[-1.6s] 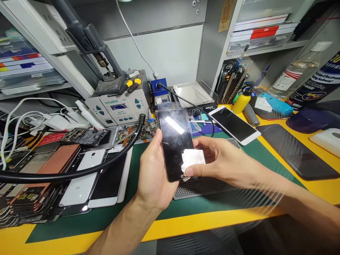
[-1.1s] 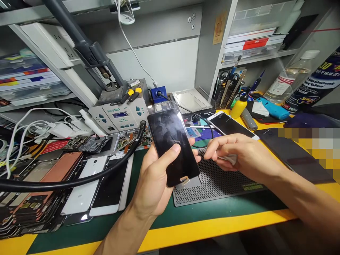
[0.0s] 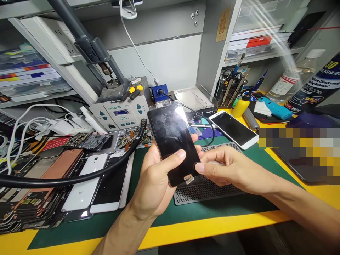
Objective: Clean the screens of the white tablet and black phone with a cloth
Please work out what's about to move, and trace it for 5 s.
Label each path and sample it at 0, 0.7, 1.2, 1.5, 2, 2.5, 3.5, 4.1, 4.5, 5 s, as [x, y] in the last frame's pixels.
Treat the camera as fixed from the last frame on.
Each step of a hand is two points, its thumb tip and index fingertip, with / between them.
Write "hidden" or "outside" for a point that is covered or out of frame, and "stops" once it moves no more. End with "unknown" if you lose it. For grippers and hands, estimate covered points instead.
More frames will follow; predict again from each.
black phone: [174, 144] [173, 143] [172, 142] [172, 142] [171, 141] [170, 139] [167, 134] [165, 133] [166, 133] [162, 134]
left hand: [188, 147]/[188, 132] [188, 149]/[188, 133] [180, 140]/[182, 128] [180, 141]/[182, 128] [181, 141]/[181, 128] [177, 143]/[174, 124] [182, 148]/[182, 131] [179, 147]/[177, 129] [181, 147]/[167, 121] [175, 144]/[164, 122]
right hand: [197, 171]/[217, 178] [197, 166]/[211, 178] [197, 166]/[214, 176] [197, 165]/[215, 176] [197, 163]/[217, 172] [196, 159]/[213, 174] [189, 178]/[194, 181] [190, 174]/[193, 181] [189, 176]/[192, 183] [188, 175]/[196, 182]

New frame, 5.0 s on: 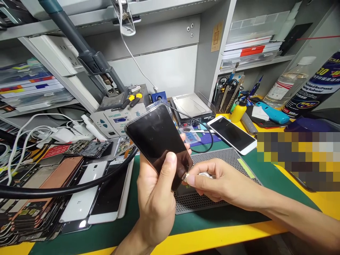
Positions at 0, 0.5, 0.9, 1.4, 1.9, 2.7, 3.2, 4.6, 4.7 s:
black phone: [159, 142] [161, 143] [160, 143] [158, 143] [159, 143] [162, 148] [161, 152] [170, 152] [170, 151]
white cleaning cloth: [205, 175] [204, 173] [205, 172] [204, 173] [203, 173] [205, 171] [211, 162] [208, 168] [209, 168]
left hand: [172, 153]/[162, 130] [174, 154]/[169, 131] [170, 151]/[164, 130] [166, 149]/[166, 134] [168, 149]/[166, 132] [161, 141]/[166, 134] [162, 141]/[166, 137] [175, 147]/[180, 138] [174, 147]/[179, 138]
right hand: [186, 184]/[195, 190] [186, 180]/[193, 188] [188, 180]/[195, 189] [187, 179]/[191, 189] [188, 180]/[188, 190] [190, 177]/[201, 188] [203, 164]/[197, 161] [192, 170]/[210, 180] [192, 170]/[211, 180]

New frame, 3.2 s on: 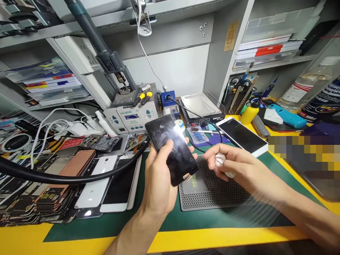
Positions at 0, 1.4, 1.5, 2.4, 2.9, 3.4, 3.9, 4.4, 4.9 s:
black phone: [172, 149] [181, 149] [181, 149] [176, 146] [173, 134] [192, 156] [192, 156] [176, 144] [176, 144]
white cleaning cloth: [222, 162] [219, 168] [219, 167] [223, 154] [218, 143] [218, 139] [219, 135] [212, 145] [181, 172]
left hand: [173, 138]/[176, 135] [186, 144]/[191, 137] [186, 144]/[190, 137] [181, 140]/[180, 133] [183, 125]/[184, 122] [197, 145]/[206, 148] [197, 144]/[209, 151] [160, 126]/[192, 137] [166, 128]/[187, 132]
right hand: [213, 163]/[207, 160] [202, 168]/[219, 180] [202, 168]/[220, 180] [219, 159]/[209, 155] [209, 141]/[201, 139] [203, 133]/[204, 143] [203, 133]/[211, 146] [208, 139]/[204, 138] [186, 173]/[180, 176]

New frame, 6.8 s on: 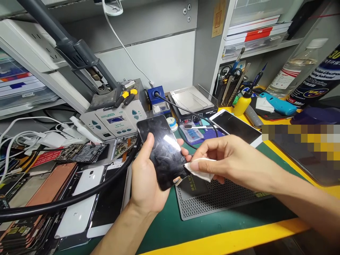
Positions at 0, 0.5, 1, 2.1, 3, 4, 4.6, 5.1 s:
black phone: [163, 151] [158, 149] [156, 148] [144, 150] [141, 151] [139, 146] [151, 145] [150, 145]
white cleaning cloth: [201, 169] [189, 177] [194, 168] [179, 182] [170, 189] [177, 190] [194, 158] [197, 158]
left hand: [153, 134]/[179, 139] [147, 133]/[173, 137] [145, 133]/[175, 138] [134, 138]/[161, 138] [129, 138]/[156, 136] [134, 137]/[154, 128] [166, 140]/[178, 137] [169, 141]/[183, 141]
right hand: [188, 166]/[196, 170] [176, 174]/[193, 174] [181, 163]/[198, 169] [170, 178]/[166, 181] [184, 198]/[163, 187] [171, 181]/[178, 186] [191, 147]/[188, 163] [189, 145]/[194, 165]

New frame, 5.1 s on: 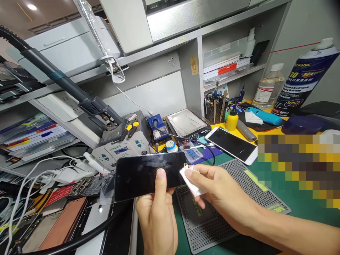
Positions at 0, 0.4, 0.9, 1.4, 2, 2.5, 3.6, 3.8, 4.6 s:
black phone: [151, 175] [151, 175] [150, 175] [150, 172] [154, 171] [156, 171] [160, 171] stops
white cleaning cloth: [192, 181] [192, 181] [190, 181] [191, 183] [194, 183] [197, 184] [200, 177] [201, 176] [198, 171]
left hand: [166, 169]/[178, 167] [165, 169]/[176, 169] [165, 168]/[173, 170] [163, 165]/[169, 164] [163, 166]/[166, 159] [161, 166]/[164, 158] [164, 166]/[164, 156] [165, 165]/[163, 155] [174, 169]/[173, 160]
right hand: [184, 171]/[192, 189] [183, 171]/[186, 185] [183, 172]/[189, 188] [185, 174]/[190, 192] [184, 173]/[188, 186] [187, 175]/[196, 188] [189, 168]/[196, 178] [189, 166]/[197, 174] [188, 167]/[194, 176]

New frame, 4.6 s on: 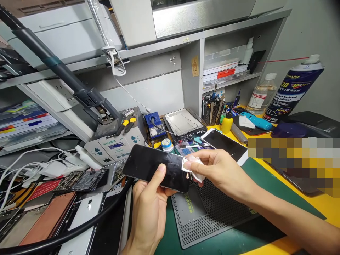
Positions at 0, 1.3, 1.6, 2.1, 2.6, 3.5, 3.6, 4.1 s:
black phone: [157, 167] [145, 166] [141, 165] [144, 168] [140, 170] [150, 165] [149, 166] [150, 176]
white cleaning cloth: [193, 168] [188, 185] [183, 188] [181, 183] [179, 191] [208, 195] stops
left hand: [170, 165]/[169, 157] [158, 161]/[162, 160] [155, 162]/[163, 169] [159, 164]/[169, 174] [157, 165]/[167, 182] [165, 167]/[167, 177] [168, 169]/[168, 171] [176, 182]/[176, 175]
right hand: [184, 163]/[189, 173] [179, 175]/[182, 187] [173, 180]/[180, 193] [173, 169]/[180, 189] [173, 175]/[177, 199] [190, 184]/[189, 186] [187, 181]/[190, 189] [189, 183]/[190, 189]

